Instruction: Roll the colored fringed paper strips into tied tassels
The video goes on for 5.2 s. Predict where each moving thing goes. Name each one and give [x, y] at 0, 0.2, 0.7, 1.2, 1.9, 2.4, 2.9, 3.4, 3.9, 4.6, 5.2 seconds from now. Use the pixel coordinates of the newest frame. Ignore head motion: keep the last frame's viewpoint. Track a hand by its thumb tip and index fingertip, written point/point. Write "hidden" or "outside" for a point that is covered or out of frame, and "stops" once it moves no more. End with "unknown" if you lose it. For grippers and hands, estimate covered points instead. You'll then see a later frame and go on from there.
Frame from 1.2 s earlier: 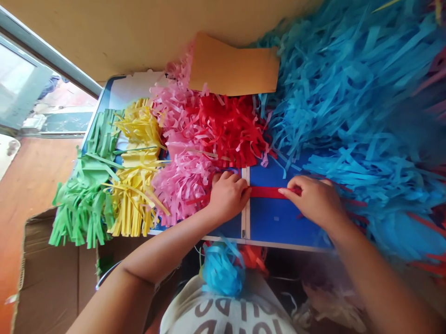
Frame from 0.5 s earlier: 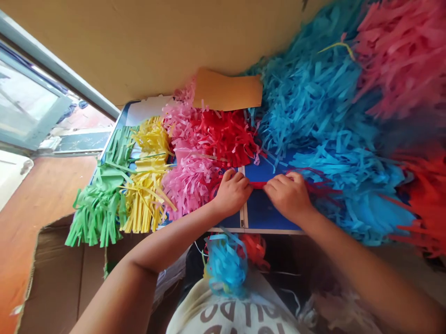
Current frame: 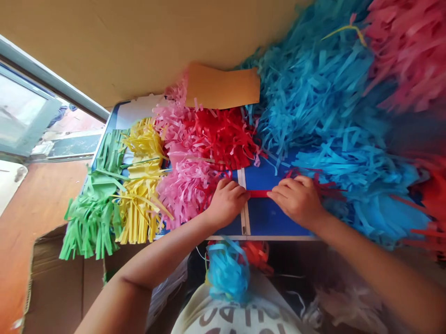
red fringed paper strip: [259, 194] [258, 194] [258, 194] [260, 192] [258, 198] [259, 198] [256, 197] [246, 189] outside [229, 310] [209, 271]
left hand: [248, 196]/[248, 195] [243, 196]/[241, 198] [241, 191]/[236, 196] [255, 198]/[250, 199] [242, 199]/[243, 199] [242, 196]/[239, 200] [253, 200]/[251, 200] [242, 198]/[247, 189] [229, 255]/[240, 241] [239, 257]/[253, 249] [221, 221]/[227, 217]
right hand: [272, 191]/[268, 194] [276, 193]/[277, 198] [275, 188]/[281, 194] [269, 190]/[271, 195] [275, 196]/[277, 199] [277, 194]/[280, 199] [263, 196]/[263, 200] [250, 194]/[247, 196] [245, 278]/[228, 263] [247, 254]/[247, 240] [271, 216]/[269, 211]

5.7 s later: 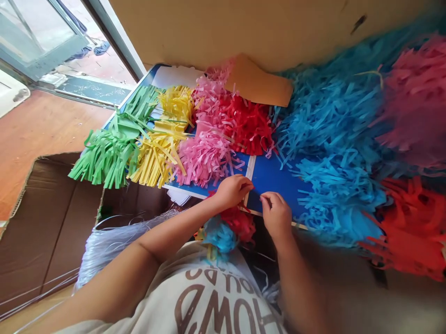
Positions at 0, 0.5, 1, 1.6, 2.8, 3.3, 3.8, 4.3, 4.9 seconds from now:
red fringed paper strip: [233, 215] [198, 201] [201, 204] [203, 205] [228, 201] [234, 204] [238, 217] [240, 217] [242, 219]
left hand: [253, 188]/[253, 190] [207, 167]/[204, 172] [216, 179]/[215, 185] [217, 178]/[214, 185] [245, 191]/[247, 192] [250, 197]/[253, 197] [252, 202]/[251, 204] [251, 203]/[251, 206] [256, 208]/[253, 206]
right hand: [264, 198]/[261, 199] [239, 178]/[233, 176] [224, 168]/[222, 165] [222, 168]/[222, 164] [249, 192]/[248, 191] [255, 199]/[255, 198] [254, 205]/[255, 202] [254, 207]/[253, 204] [258, 209]/[256, 207]

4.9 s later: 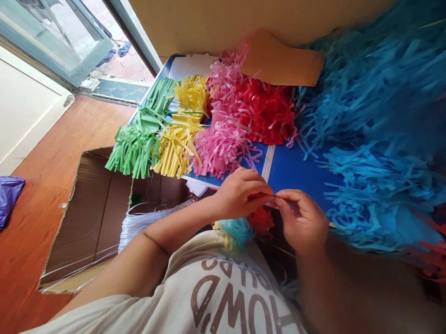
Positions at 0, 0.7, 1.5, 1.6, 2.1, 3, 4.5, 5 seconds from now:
red fringed paper strip: [259, 209] [258, 208] [259, 211] [260, 213] [260, 213] [260, 213] [268, 222] [267, 224]
left hand: [275, 198]/[272, 196] [273, 198]/[271, 198] [275, 200]/[273, 199] [273, 201]/[273, 201] [273, 203]/[271, 201] [270, 202]/[268, 202] [278, 213]/[279, 212] [297, 220]/[289, 219]
right hand: [278, 199]/[276, 197] [276, 201]/[276, 196] [275, 203]/[276, 198] [274, 203]/[275, 200] [276, 203]/[274, 200] [279, 207]/[275, 203] [299, 220]/[294, 221] [294, 222]/[291, 218]

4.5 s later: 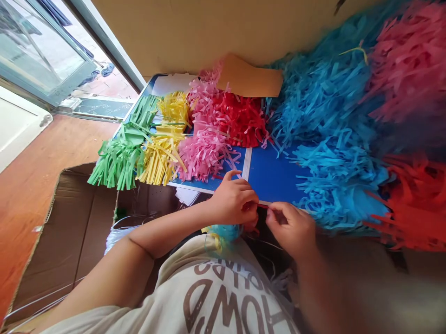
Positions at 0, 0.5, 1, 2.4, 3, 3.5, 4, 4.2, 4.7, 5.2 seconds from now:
red fringed paper strip: [247, 213] [245, 214] [251, 210] [249, 223] [246, 250] [233, 231] [243, 253] [250, 254] [228, 231] [231, 221]
thin white string: hidden hidden hidden hidden hidden [300, 258] [301, 262] [301, 242] [278, 207] [252, 205]
left hand: [255, 204]/[256, 204] [267, 206]/[263, 207] [259, 202]/[261, 206] [264, 217]/[259, 216] [285, 244]/[284, 248] [260, 226]/[260, 228] [291, 264]/[285, 265] [294, 253]/[282, 250] [252, 218]/[248, 221] [242, 197]/[242, 195]
right hand: [272, 208]/[269, 210] [269, 210]/[265, 207] [270, 207]/[263, 205] [272, 215]/[266, 212] [275, 241]/[271, 243] [348, 288]/[344, 289] [330, 279]/[323, 274] [318, 242]/[311, 239] [360, 206]/[352, 210] [251, 207]/[247, 214]

